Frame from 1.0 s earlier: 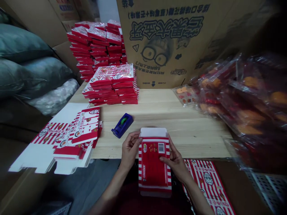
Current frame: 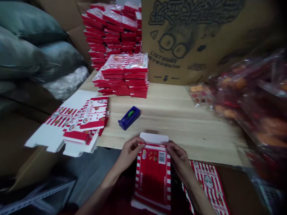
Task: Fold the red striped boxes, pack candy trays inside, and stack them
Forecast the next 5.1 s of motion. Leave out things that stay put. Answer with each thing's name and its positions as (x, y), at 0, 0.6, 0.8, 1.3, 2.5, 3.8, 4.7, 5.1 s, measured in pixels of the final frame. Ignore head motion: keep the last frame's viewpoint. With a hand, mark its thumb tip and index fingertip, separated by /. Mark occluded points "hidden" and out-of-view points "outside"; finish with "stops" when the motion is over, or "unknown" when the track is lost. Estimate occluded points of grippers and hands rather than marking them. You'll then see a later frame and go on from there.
red striped candy box: (153, 173) (157, 169) (158, 173) (159, 178) (160, 181) (168, 161) (165, 137) (162, 136)
left hand: (144, 143)/(145, 146) (149, 134)/(148, 126) (149, 139)/(152, 133) (150, 145)/(154, 146) (153, 146)/(158, 150) (127, 121)/(125, 117) (121, 125)/(121, 128) (161, 131)/(147, 114)
right hand: (167, 147)/(165, 145) (169, 137)/(168, 130) (169, 142)/(164, 136) (169, 146)/(168, 149) (166, 149)/(160, 145) (183, 146)/(177, 138) (184, 137)/(183, 129) (171, 146)/(165, 138)

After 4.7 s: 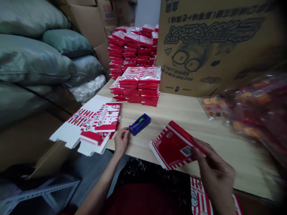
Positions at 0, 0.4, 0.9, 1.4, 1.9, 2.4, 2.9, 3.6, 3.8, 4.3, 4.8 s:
red striped candy box: (174, 146) (171, 144) (174, 151) (173, 157) (174, 139) (180, 139) (178, 140) (197, 134) (197, 134) (169, 140) (172, 144)
candy tray in clear wrapper: (276, 186) (276, 186) (276, 186) (276, 186) (276, 186) outside (277, 176) (177, 133) (161, 137) (125, 139) (138, 149)
left hand: (131, 130)/(130, 132) (170, 139)/(157, 121) (170, 140)/(159, 120) (165, 150)/(166, 143) (167, 129)/(166, 128) (172, 136)/(172, 129) (191, 156)/(194, 152) (170, 156)/(182, 139) (152, 159)/(157, 144) (117, 144)/(117, 139) (131, 149)/(126, 142)
right hand: (194, 149)/(193, 140) (180, 156)/(175, 147) (188, 156)/(184, 148) (203, 148)/(200, 142) (194, 143)/(199, 138) (279, 177)/outside (281, 202)/(279, 178) (186, 162)/(176, 148) (156, 163)/(146, 153) (181, 154)/(167, 127) (170, 155)/(164, 130)

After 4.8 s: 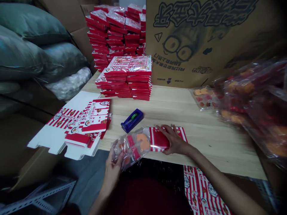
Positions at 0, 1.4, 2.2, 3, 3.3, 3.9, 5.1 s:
red striped candy box: (166, 139) (167, 148) (165, 150) (205, 138) (179, 137) (170, 145) (173, 159)
candy tray in clear wrapper: (131, 148) (142, 143) (145, 145) (195, 137) (177, 138) (169, 135) (169, 144)
left hand: (123, 150)/(119, 142) (139, 140)/(137, 135) (150, 143)/(151, 145) (162, 139)/(165, 138) (181, 152)/(171, 126) (161, 134)/(164, 132) (162, 138)/(167, 134)
right hand: (164, 150)/(157, 126) (163, 161)/(158, 132) (160, 162)/(155, 135) (198, 142)/(196, 123) (167, 147)/(203, 133) (187, 138)/(185, 139) (190, 144)/(182, 134)

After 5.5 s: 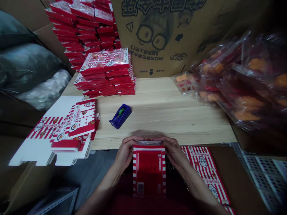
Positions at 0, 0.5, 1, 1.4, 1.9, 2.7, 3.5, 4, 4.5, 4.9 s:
red striped candy box: (149, 168) (147, 162) (146, 165) (144, 169) (145, 163) (145, 167) (145, 168) (142, 167) (153, 124) (145, 126)
left hand: (139, 144)/(142, 140) (140, 147)/(143, 140) (138, 142)/(142, 136) (138, 144)/(139, 142) (138, 143)/(143, 140) (142, 143)/(146, 140) (137, 151)/(146, 141) (135, 148)/(141, 142) (117, 119)/(116, 122) (111, 121)/(114, 124)
right hand: (163, 145)/(160, 142) (158, 148)/(154, 143) (156, 142)/(153, 136) (150, 141)/(148, 138) (154, 143)/(149, 140) (152, 144)/(147, 139) (155, 150)/(148, 141) (148, 145)/(144, 141) (167, 122)/(165, 116) (159, 127)/(154, 122)

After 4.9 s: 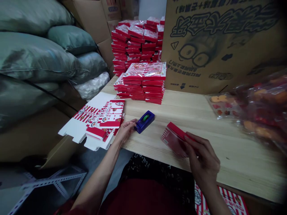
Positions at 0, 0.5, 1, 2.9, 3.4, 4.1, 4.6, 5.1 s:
red striped candy box: (177, 140) (176, 139) (180, 138) (176, 97) stops
red striped candy box: (113, 115) (113, 115) (113, 115) hidden (178, 158) (183, 156) (182, 162) (171, 165)
left hand: (137, 123)/(138, 127) (152, 132)/(154, 133) (184, 136)/(166, 118) unknown
right hand: (189, 146)/(185, 138) (184, 145)/(182, 141) (189, 144)/(189, 135) (176, 133)/(171, 125) (185, 161)/(180, 149) (188, 161)/(181, 154) (201, 167)/(190, 148) (180, 160)/(178, 151)

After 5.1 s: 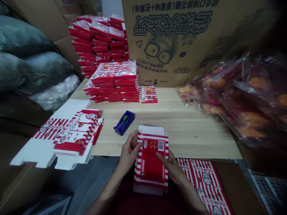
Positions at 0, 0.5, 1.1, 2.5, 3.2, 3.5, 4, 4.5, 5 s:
red striped candy box: (152, 159) (155, 164) (152, 161) (153, 170) (154, 172) (153, 171) (154, 170) (156, 172) (156, 174)
left hand: (143, 142)/(140, 132) (145, 144)/(139, 130) (143, 141)/(144, 133) (144, 143)/(146, 138) (146, 146)/(149, 146) (150, 148)/(153, 142) (151, 142)/(153, 143) (152, 145)/(155, 148) (152, 149)/(158, 147)
right hand: (159, 152)/(157, 144) (165, 157)/(162, 141) (164, 144)/(164, 134) (160, 143)/(157, 138) (162, 146)/(162, 148) (159, 147)/(155, 143) (158, 141)/(154, 142) (163, 145)/(158, 147) (166, 150)/(158, 145)

